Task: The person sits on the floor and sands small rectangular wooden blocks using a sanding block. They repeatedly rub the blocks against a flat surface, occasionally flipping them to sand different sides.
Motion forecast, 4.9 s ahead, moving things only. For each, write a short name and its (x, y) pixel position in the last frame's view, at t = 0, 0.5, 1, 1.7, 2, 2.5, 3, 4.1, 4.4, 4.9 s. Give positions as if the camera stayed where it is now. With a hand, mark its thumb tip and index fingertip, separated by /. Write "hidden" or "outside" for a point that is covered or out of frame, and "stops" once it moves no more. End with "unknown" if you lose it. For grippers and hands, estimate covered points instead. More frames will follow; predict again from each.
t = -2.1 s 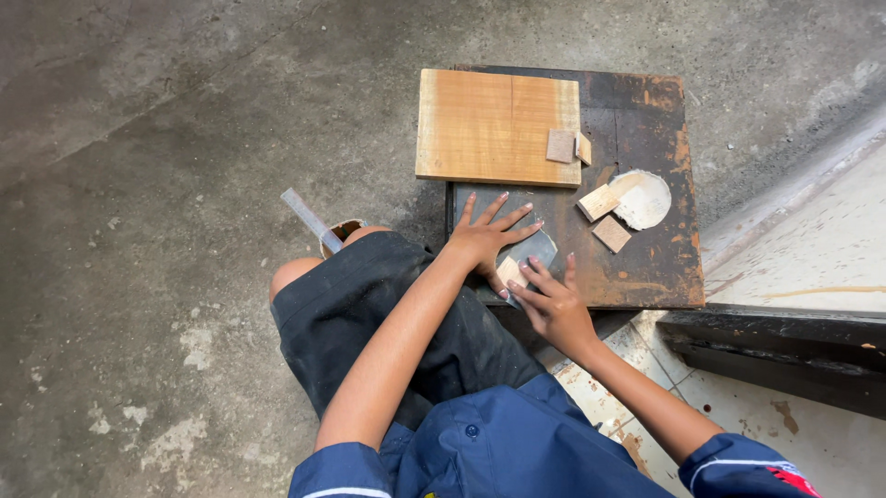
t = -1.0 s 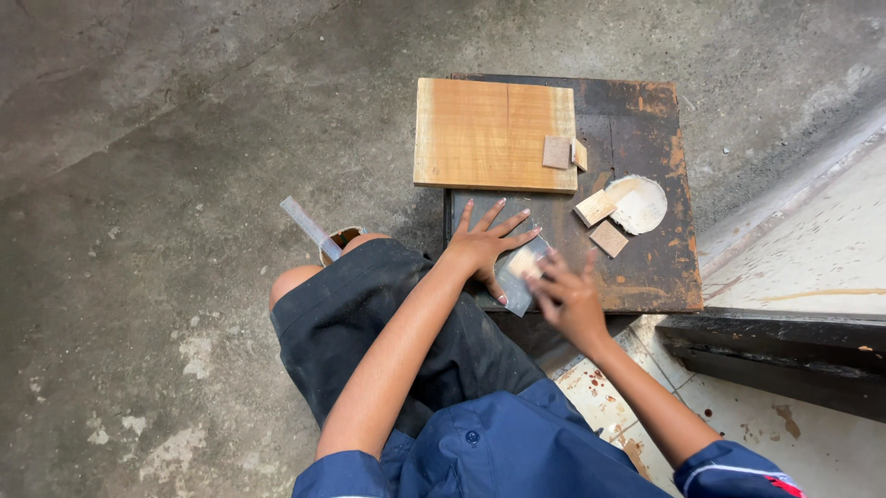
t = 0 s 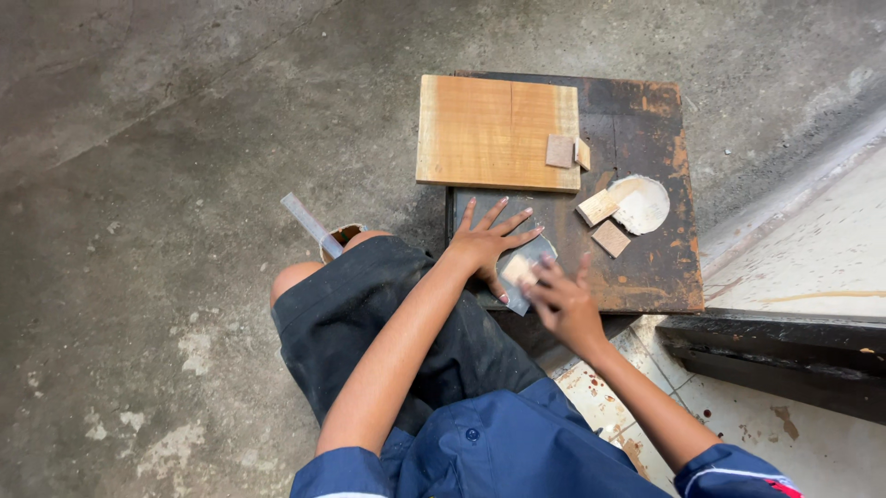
small pale wooden block: (519, 273) (517, 275) (517, 277) (529, 260) (517, 271) (522, 263) (534, 255) (521, 268) (519, 273) (518, 274)
right hand: (526, 294)/(519, 286) (522, 296)/(514, 287) (521, 299)/(514, 290) (532, 282)/(526, 274) (520, 294)/(513, 286) (526, 286)/(518, 279) (535, 278)/(529, 271) (526, 290)/(518, 283) stops

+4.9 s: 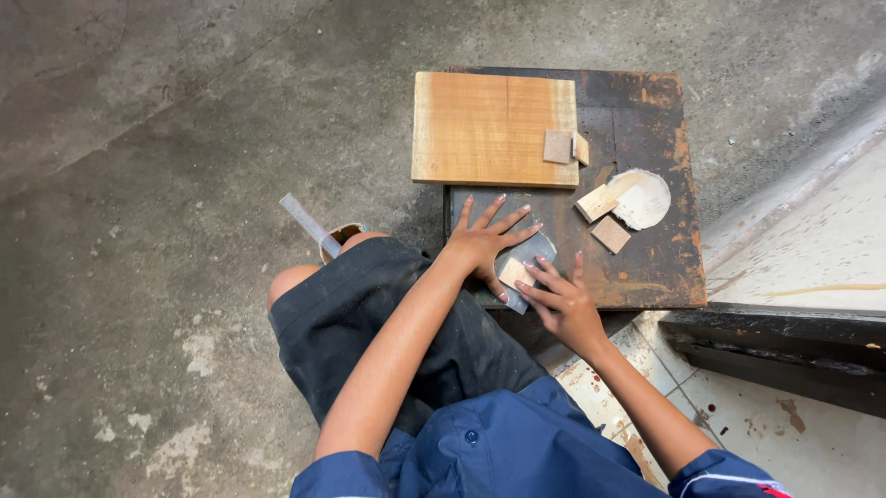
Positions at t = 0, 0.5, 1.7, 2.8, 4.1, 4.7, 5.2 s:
small pale wooden block: (516, 274) (571, 178) (563, 166) stops
small square tan wooden block: (611, 234) (611, 234) (611, 234) (611, 234) (619, 244) (518, 271) (519, 270)
right hand: (524, 296)/(517, 287) (570, 202)/(567, 194) (637, 314)/(642, 288) (657, 327)/(658, 312) (639, 256)/(623, 244) (521, 272)/(520, 257) (517, 283)/(516, 271)

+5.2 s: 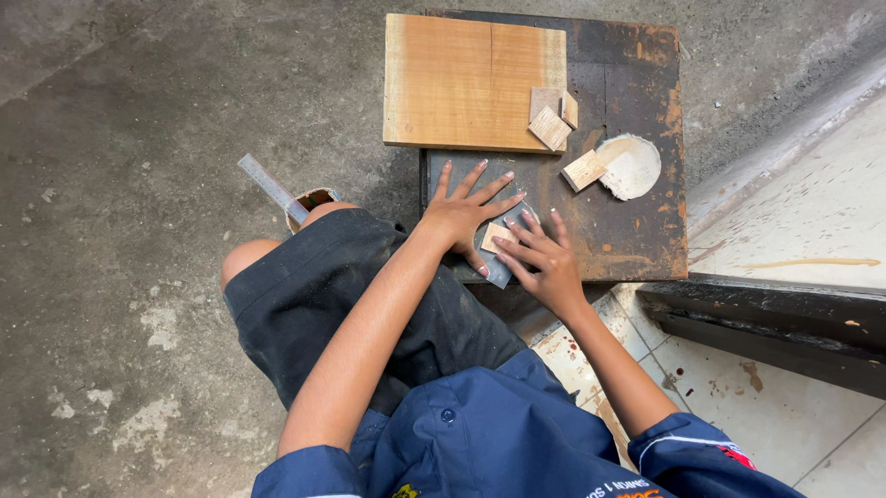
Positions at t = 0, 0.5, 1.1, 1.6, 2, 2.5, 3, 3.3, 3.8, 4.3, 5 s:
gray piece of sandpaper: (509, 227) (509, 228) (497, 248) (498, 252) (506, 229) (497, 250) (497, 249) (508, 230) (509, 229) (510, 229) (497, 247)
right hand: (497, 255)/(496, 243) (494, 260)/(491, 250) (503, 253)/(499, 245) (501, 254)/(498, 246) (498, 258)/(496, 251) (501, 254)/(498, 245) (503, 249)/(502, 241) (495, 264)/(492, 256) (494, 266)/(490, 258) (490, 269)/(482, 258) (507, 251)/(506, 245)

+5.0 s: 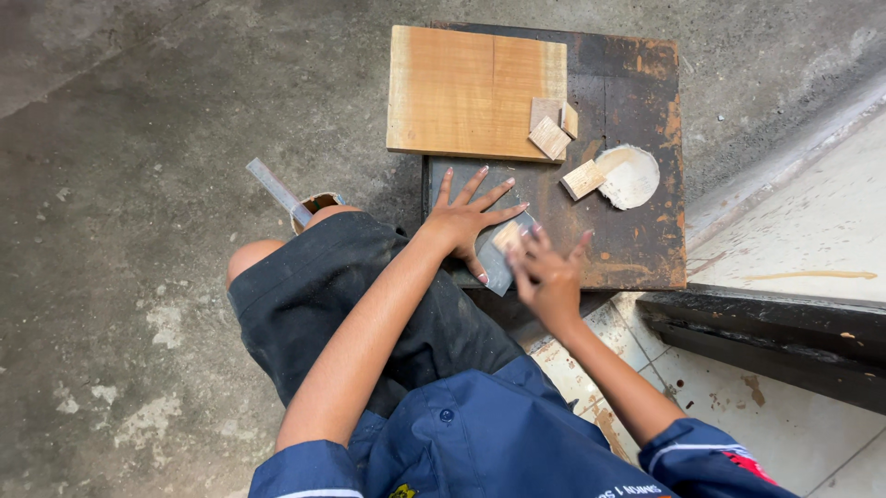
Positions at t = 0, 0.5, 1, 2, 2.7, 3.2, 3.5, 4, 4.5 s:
gray piece of sandpaper: (498, 253) (500, 253) (500, 253) (510, 237) (504, 253) (504, 250) (512, 237) stops

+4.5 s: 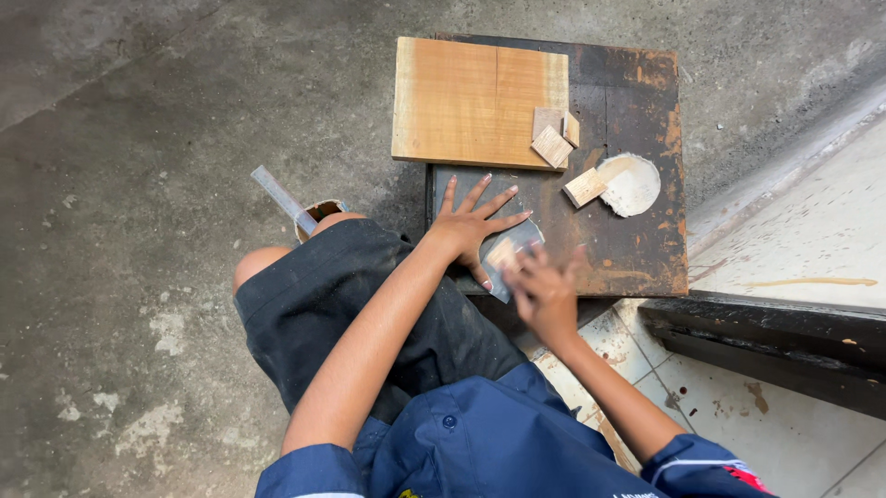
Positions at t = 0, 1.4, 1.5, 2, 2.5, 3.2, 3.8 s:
small square tan wooden block: (503, 256) (530, 233) (506, 250) (555, 236) (539, 238) (552, 244) (518, 251)
gray piece of sandpaper: (514, 245) (508, 256) (511, 249) (508, 255) (507, 260) (511, 254) (501, 264)
left hand: (487, 295)/(525, 217) (488, 292)/(525, 215) (489, 292)/(526, 215) (490, 294)/(526, 213) (530, 216)/(535, 198) (508, 280)/(525, 223) (485, 300)/(522, 220)
right hand: (508, 280)/(501, 270) (531, 254)/(529, 245) (506, 273)/(502, 265) (575, 251)/(564, 223) (556, 249)/(544, 231) (548, 241)/(547, 224) (508, 263)/(518, 240)

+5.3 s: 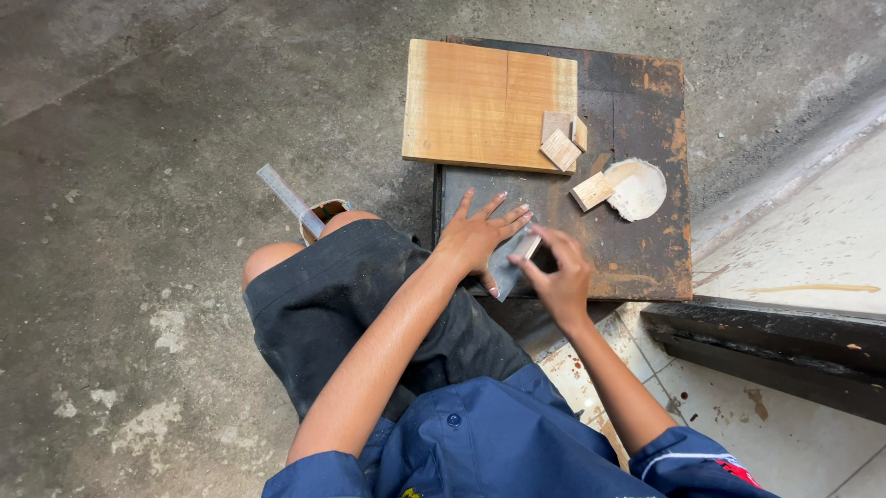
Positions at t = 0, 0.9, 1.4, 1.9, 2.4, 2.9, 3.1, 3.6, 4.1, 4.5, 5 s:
small square tan wooden block: (527, 248) (513, 265) (514, 265) (573, 247) (538, 256) (528, 253) (520, 250) (519, 269) (525, 240) (527, 253) (527, 242)
right hand: (512, 258)/(533, 225) (506, 272)/(518, 247) (508, 275)/(521, 248) (589, 231)/(568, 235) (529, 241)/(538, 229) (519, 247)/(532, 256) (510, 242)/(523, 257) (514, 259)/(522, 281) (520, 231)/(527, 249) (521, 246)/(528, 263) (523, 233)/(527, 250)

